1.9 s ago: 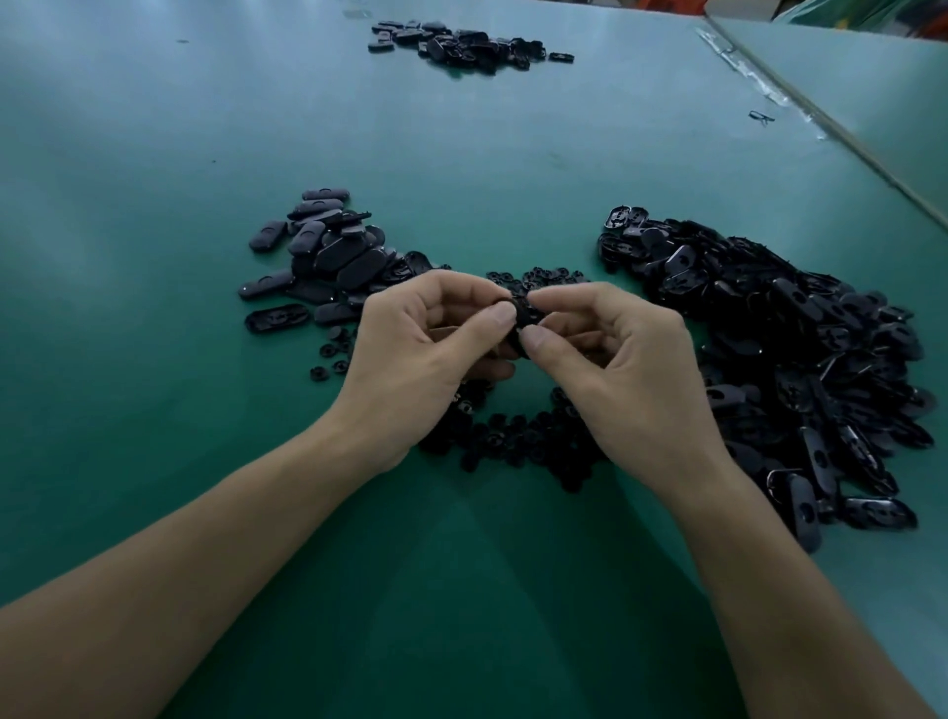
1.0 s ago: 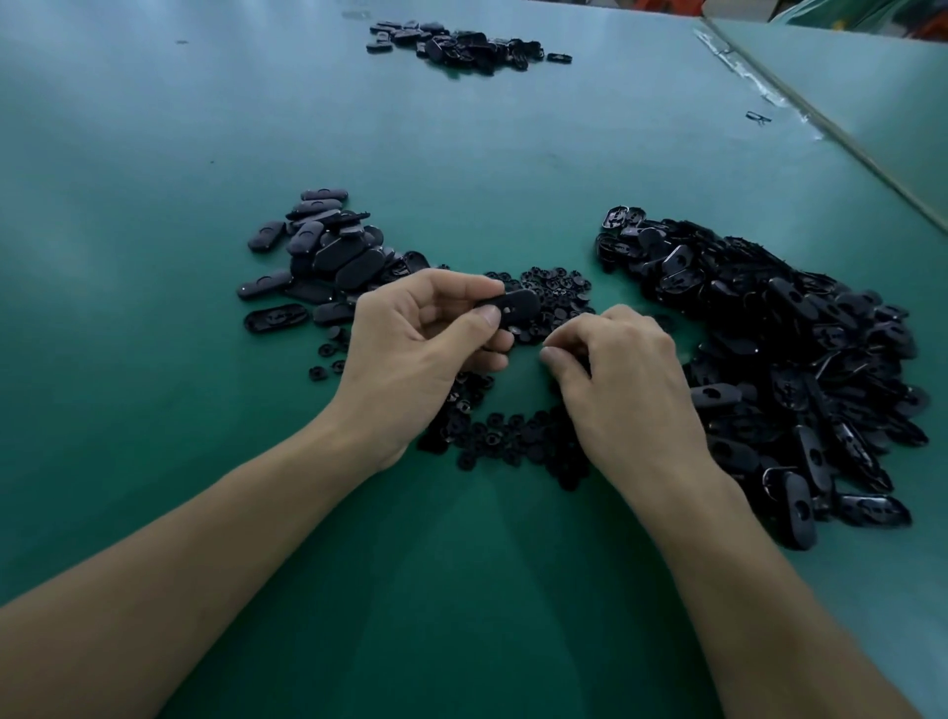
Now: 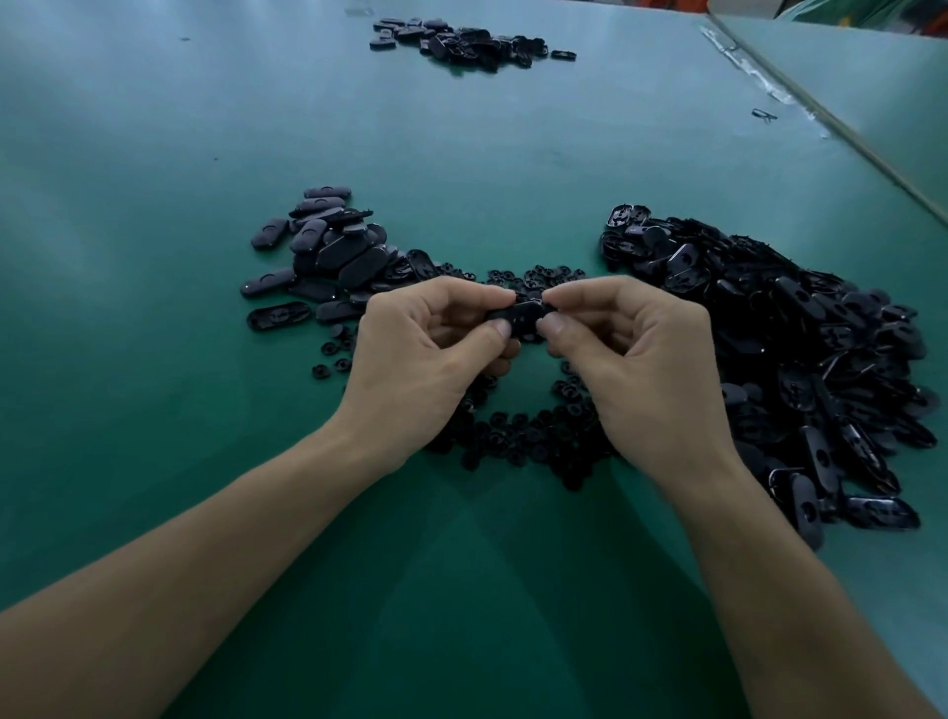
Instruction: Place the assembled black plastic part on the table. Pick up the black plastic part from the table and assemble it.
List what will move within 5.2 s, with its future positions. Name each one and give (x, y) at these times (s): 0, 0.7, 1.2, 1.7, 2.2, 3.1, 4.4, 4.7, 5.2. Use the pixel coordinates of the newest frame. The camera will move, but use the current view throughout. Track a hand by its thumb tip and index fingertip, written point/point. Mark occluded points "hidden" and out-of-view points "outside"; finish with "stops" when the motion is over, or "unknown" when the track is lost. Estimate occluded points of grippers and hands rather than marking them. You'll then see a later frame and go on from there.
small round black plastic button: (544, 307) (555, 308) (542, 311) (559, 306) (531, 312) (526, 318) hidden hidden hidden
left hand: (506, 325)/(515, 300) (507, 328)/(517, 300) (512, 333)/(523, 305) (503, 325)/(515, 297) (512, 333)/(522, 305) (519, 338)/(528, 308) (525, 343)/(528, 309) (525, 343)/(525, 304) (501, 309)/(505, 286)
right hand: (544, 316)/(544, 296) (545, 320)/(553, 306) (545, 322)/(549, 319) (562, 309)/(545, 288) (534, 320)/(535, 309) (530, 327)/(527, 317) (529, 338)/(531, 332) (535, 336)/(535, 331) (633, 332)/(653, 309)

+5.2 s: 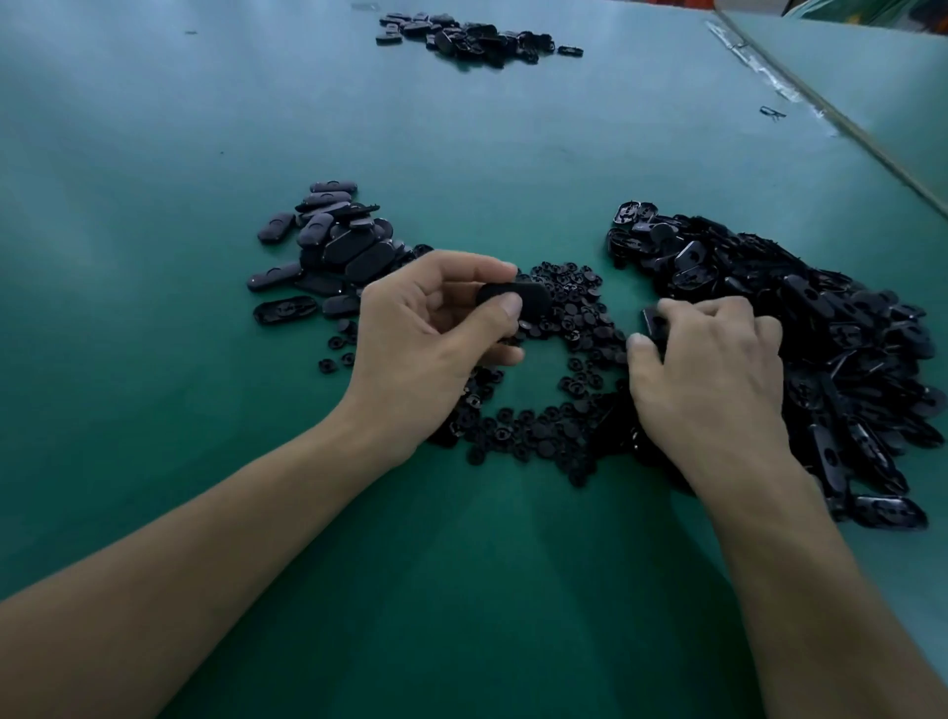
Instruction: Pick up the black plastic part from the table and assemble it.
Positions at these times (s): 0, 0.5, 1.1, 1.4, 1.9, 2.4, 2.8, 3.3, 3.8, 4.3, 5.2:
black oval plastic shell: (512, 299) (397, 225) (425, 231) stops
black oval plastic shell: (655, 326) (646, 322) (559, 298) (537, 305) (513, 295) (499, 279) (500, 291) (506, 298) (516, 310) (519, 313) (529, 320)
small round black plastic button: hidden hidden hidden hidden hidden (509, 350) (527, 348) (568, 301) (535, 308) (531, 315) hidden
left hand: (508, 304)/(512, 281) (395, 231)/(390, 211) (499, 281)/(504, 268) (523, 310)/(529, 284) (490, 287)/(501, 277) (474, 277)/(485, 264) (479, 289)/(490, 272) (491, 298)/(500, 277) (511, 315)/(523, 290) (519, 322)/(531, 297) (532, 330)/(533, 294)
right hand: (638, 329)/(659, 306) (644, 332)/(656, 302) (577, 310)/(555, 273) (558, 313)/(553, 296) (546, 336)/(544, 304) (516, 346)/(511, 344) (530, 334)/(529, 337) (569, 302)/(559, 289) (536, 313)/(532, 301) (528, 319)/(530, 312) (539, 332)/(542, 315)

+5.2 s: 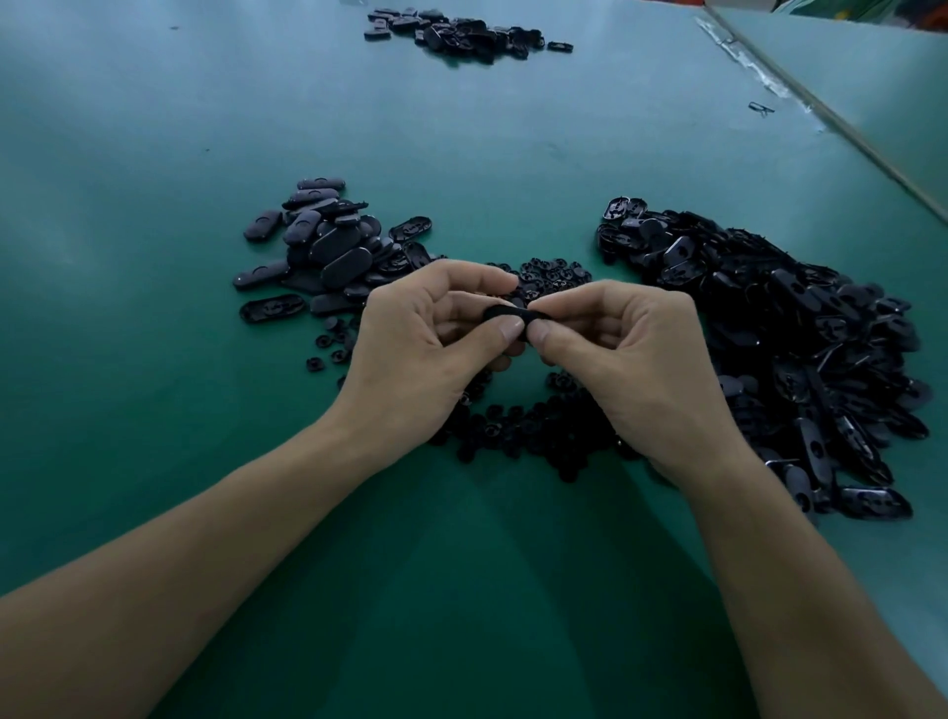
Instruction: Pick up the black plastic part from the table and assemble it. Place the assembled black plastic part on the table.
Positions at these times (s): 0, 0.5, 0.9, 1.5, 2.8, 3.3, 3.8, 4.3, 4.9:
black oval plastic shell: (514, 316) (516, 318) (512, 323) (426, 231) (382, 204) stops
black oval plastic shell: hidden hidden hidden (642, 330) (520, 312) (495, 299) (494, 291) (507, 295) (507, 300)
small round black plastic button: hidden hidden hidden hidden hidden hidden (553, 335) (563, 293) (537, 291)
left hand: (519, 326)/(519, 289) (519, 330)/(524, 300) (513, 333)/(513, 306) (429, 251)/(427, 222) (499, 306)/(505, 298) (511, 306)/(503, 271) (502, 303)/(489, 267) (501, 311)/(510, 279) (500, 315)/(512, 279)
right hand: (526, 328)/(528, 310) (528, 326)/(529, 321) (525, 331)/(529, 323) (635, 325)/(625, 306) (533, 309)/(534, 295) (538, 313)/(533, 302) (545, 322)/(554, 319) (569, 287)/(557, 285) (544, 289)/(540, 272)

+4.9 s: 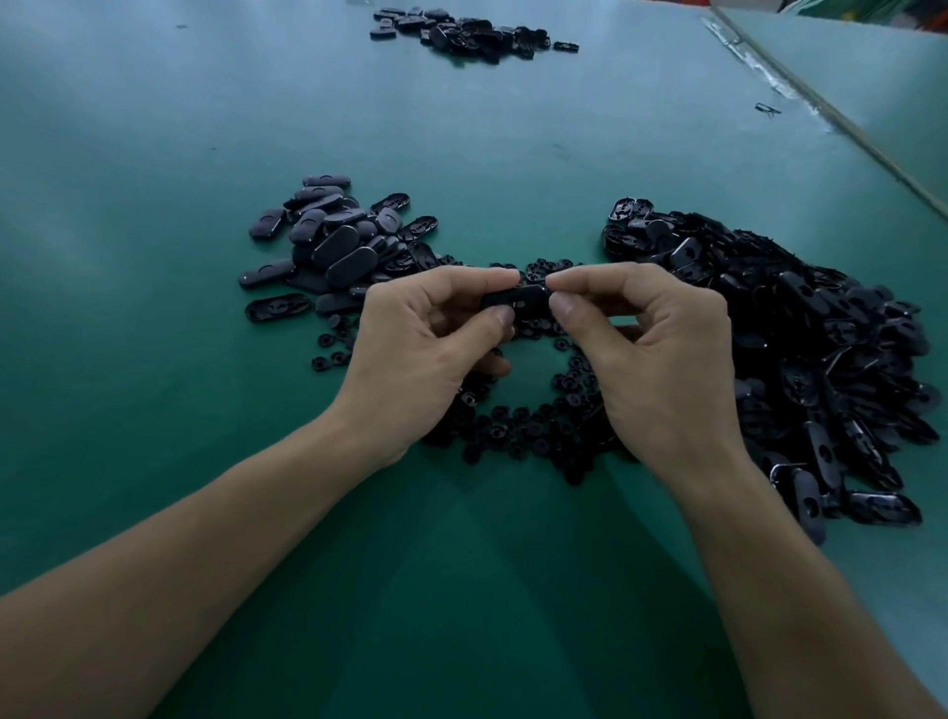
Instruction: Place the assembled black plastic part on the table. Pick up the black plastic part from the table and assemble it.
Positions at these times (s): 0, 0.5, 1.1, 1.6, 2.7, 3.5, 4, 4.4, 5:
black oval plastic shell: (517, 301) (516, 313) (519, 316) (511, 317) (518, 316) (483, 264) (365, 228) (381, 224) (381, 224)
small round black plastic button: (547, 292) (531, 313) (536, 314) (530, 315) hidden hidden hidden hidden hidden
black oval plastic shell: hidden hidden hidden hidden hidden (658, 365) (650, 349) (604, 308) (532, 308)
left hand: (508, 316)/(521, 279) (516, 327)/(536, 296) (521, 332)/(538, 302) (520, 326)/(524, 307) (523, 336)/(526, 298) (458, 268)/(468, 254) (419, 251)/(343, 216) (436, 253)/(396, 186) (516, 305)/(518, 295)
right hand: (553, 290)/(550, 273) (533, 317)/(525, 308) (531, 319)/(546, 325) (529, 321)/(533, 304) (532, 324)/(529, 328) (636, 346)/(648, 328) (638, 337)/(643, 343) (594, 285)/(599, 304) (535, 312)/(542, 281)

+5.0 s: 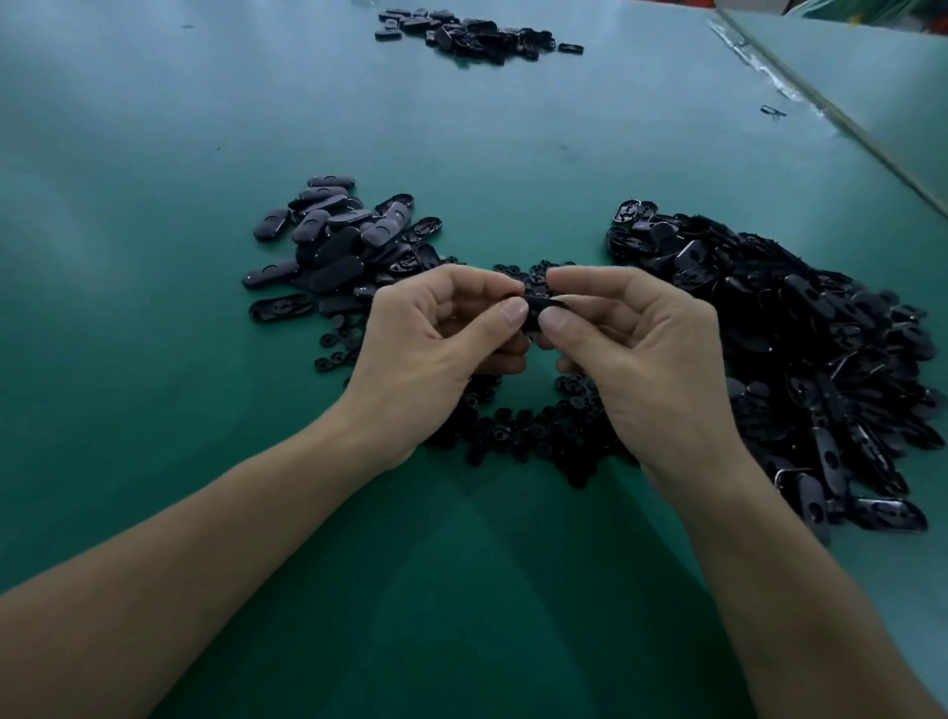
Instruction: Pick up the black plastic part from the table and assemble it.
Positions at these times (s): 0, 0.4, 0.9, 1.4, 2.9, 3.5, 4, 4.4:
black oval plastic shell: (536, 310) (523, 313) (506, 292) (498, 287) (514, 317) (514, 322) (511, 315) (521, 315)
small round black plastic button: hidden hidden (526, 336) (547, 299) (529, 317) (529, 322) (527, 318) hidden
left hand: (521, 307)/(522, 298) (519, 316)/(520, 294) (487, 290)/(495, 278) (484, 295)/(492, 271) (514, 330)/(523, 302) (517, 339)/(532, 310) (525, 328)/(526, 307) (516, 326)/(521, 298)
right hand: (540, 314)/(547, 283) (552, 306)/(545, 295) (539, 336)/(526, 315) (561, 302)/(546, 287) (534, 322)/(525, 310) (530, 327)/(526, 318) (535, 322)/(525, 307) (532, 330)/(529, 305)

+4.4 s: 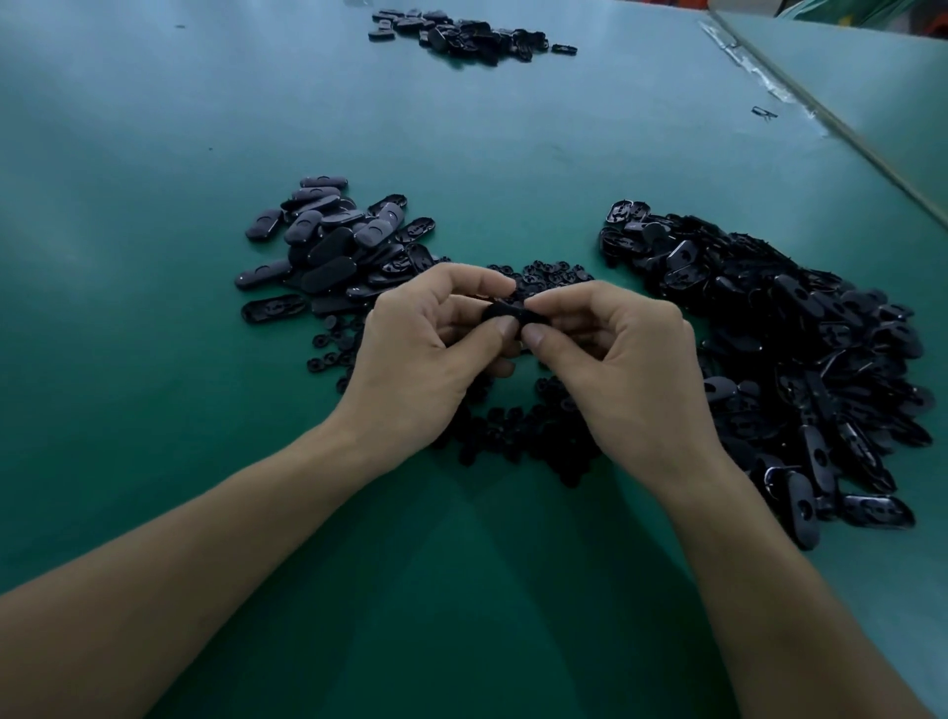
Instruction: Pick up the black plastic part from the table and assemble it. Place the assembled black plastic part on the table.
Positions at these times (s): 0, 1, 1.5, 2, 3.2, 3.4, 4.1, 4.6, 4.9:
black oval plastic shell: (514, 314) (515, 319) (517, 323) (518, 330) (412, 259) (394, 247) stops
black oval plastic shell: hidden hidden hidden hidden (656, 281) (664, 275) (514, 312) (498, 292) (494, 287)
left hand: (509, 325)/(514, 298) (520, 335)/(515, 305) (522, 338)/(516, 308) (525, 345)/(519, 318) (430, 277)/(343, 195) (446, 278)/(407, 197) (501, 306)/(504, 290) (480, 295)/(488, 277) (480, 297)/(480, 277)
right hand: (525, 330)/(521, 304) (530, 327)/(530, 322) (530, 332)/(533, 322) (533, 335)/(536, 335) (678, 297)/(655, 263) (705, 277)/(662, 242) (523, 316)/(525, 296) (533, 325)/(532, 303) (519, 333)/(516, 325)

